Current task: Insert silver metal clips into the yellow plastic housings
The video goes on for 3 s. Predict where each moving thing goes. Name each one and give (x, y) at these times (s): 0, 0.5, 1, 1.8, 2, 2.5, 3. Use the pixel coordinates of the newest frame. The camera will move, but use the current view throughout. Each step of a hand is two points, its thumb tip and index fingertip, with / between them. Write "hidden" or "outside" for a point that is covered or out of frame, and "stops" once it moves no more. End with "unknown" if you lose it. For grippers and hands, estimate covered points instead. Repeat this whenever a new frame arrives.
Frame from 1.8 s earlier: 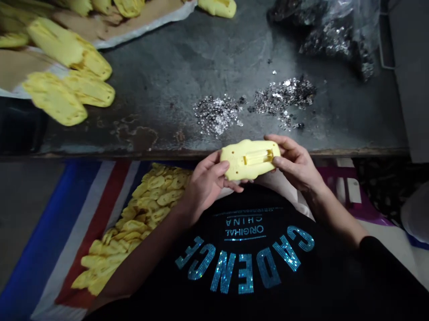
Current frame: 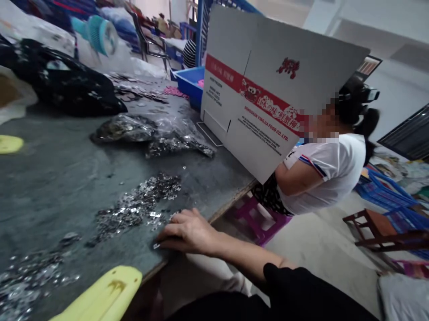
small silver metal clip: (156, 245) (115, 307) (127, 293) (125, 300) (125, 300) (132, 299) (138, 296)
right hand: (157, 247)/(160, 239) (129, 302)/(119, 308) (135, 295)/(128, 302) (146, 291)/(108, 318) (150, 287)/(111, 318) (157, 288)/(114, 318) (147, 292)/(145, 302)

